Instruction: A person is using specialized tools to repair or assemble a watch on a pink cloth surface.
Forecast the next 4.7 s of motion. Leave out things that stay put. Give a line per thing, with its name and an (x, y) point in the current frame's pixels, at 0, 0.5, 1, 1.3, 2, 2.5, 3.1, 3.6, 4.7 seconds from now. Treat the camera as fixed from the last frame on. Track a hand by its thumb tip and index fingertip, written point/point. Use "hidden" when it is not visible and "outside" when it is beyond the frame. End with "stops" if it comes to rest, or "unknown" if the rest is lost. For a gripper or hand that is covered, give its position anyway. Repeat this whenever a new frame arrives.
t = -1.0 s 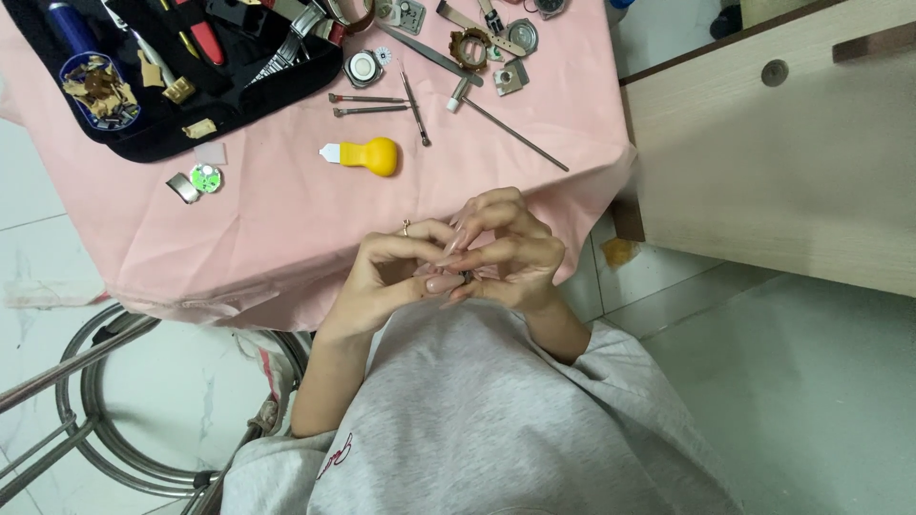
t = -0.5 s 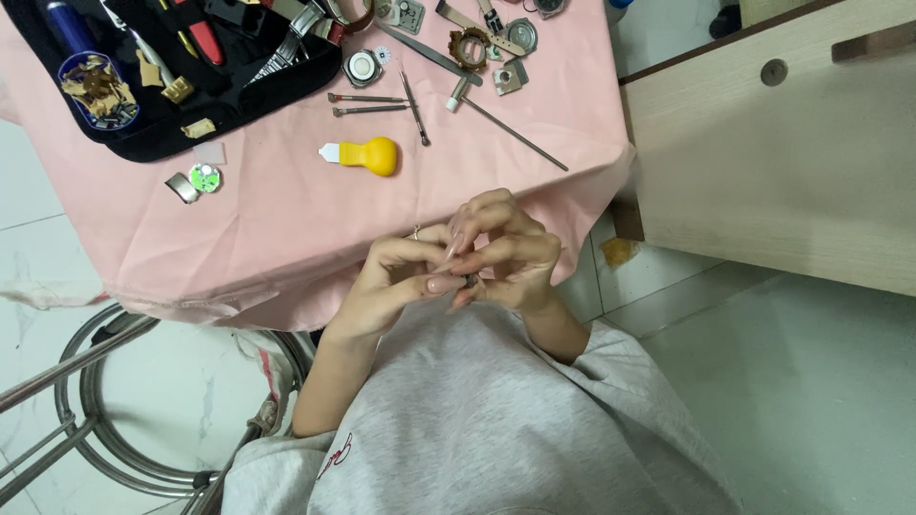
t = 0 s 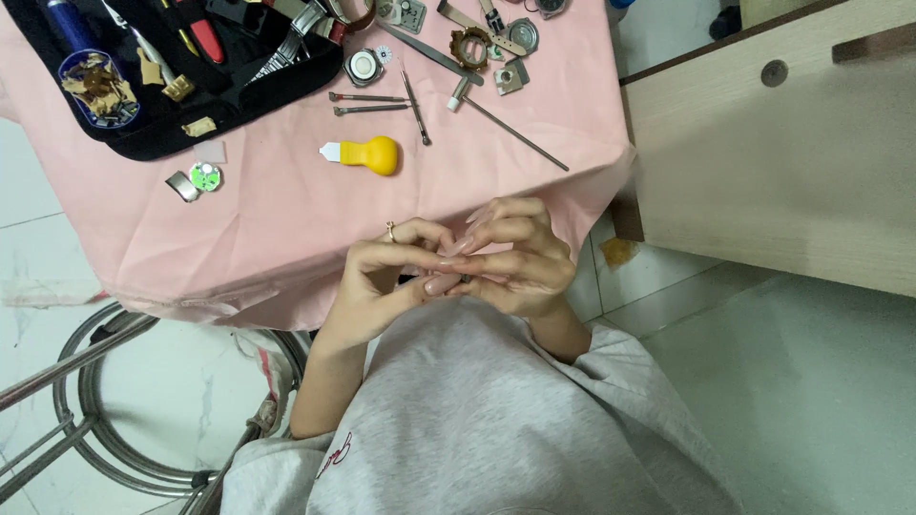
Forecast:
small dark metal watch: (461, 278) (455, 271) (457, 268) (454, 272) (460, 280) (453, 283) (446, 283) (435, 276) (437, 266)
left hand: (445, 289)/(456, 270) (449, 281)/(452, 266) (453, 279)/(457, 262) (450, 286)/(456, 272) (443, 295)/(459, 276) (453, 295)/(451, 283) (445, 296)/(445, 286) (448, 287)/(443, 274) (440, 279)/(434, 259)
right hand: (443, 287)/(450, 264) (436, 268)/(442, 258) (443, 258)/(445, 253) (443, 275)/(445, 257) (447, 297)/(451, 267) (436, 306)/(440, 275) (432, 297)/(436, 274) (432, 281)/(440, 269) (433, 261)/(434, 252)

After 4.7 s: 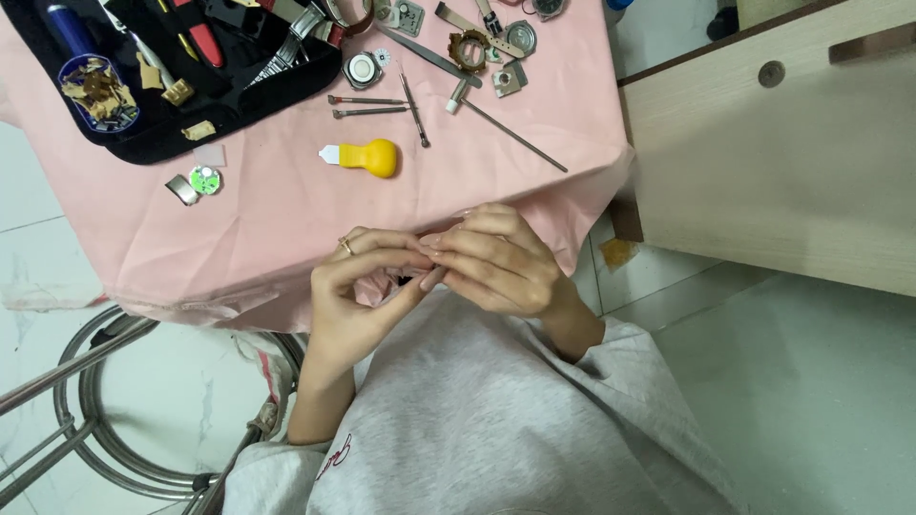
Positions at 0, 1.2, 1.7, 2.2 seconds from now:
left hand: (437, 279)/(431, 259) (432, 261)/(429, 250) (431, 245)/(427, 233) (429, 247)/(426, 234)
right hand: (430, 261)/(430, 252) (419, 253)/(420, 238) (413, 235)/(410, 222) (421, 230)/(415, 223)

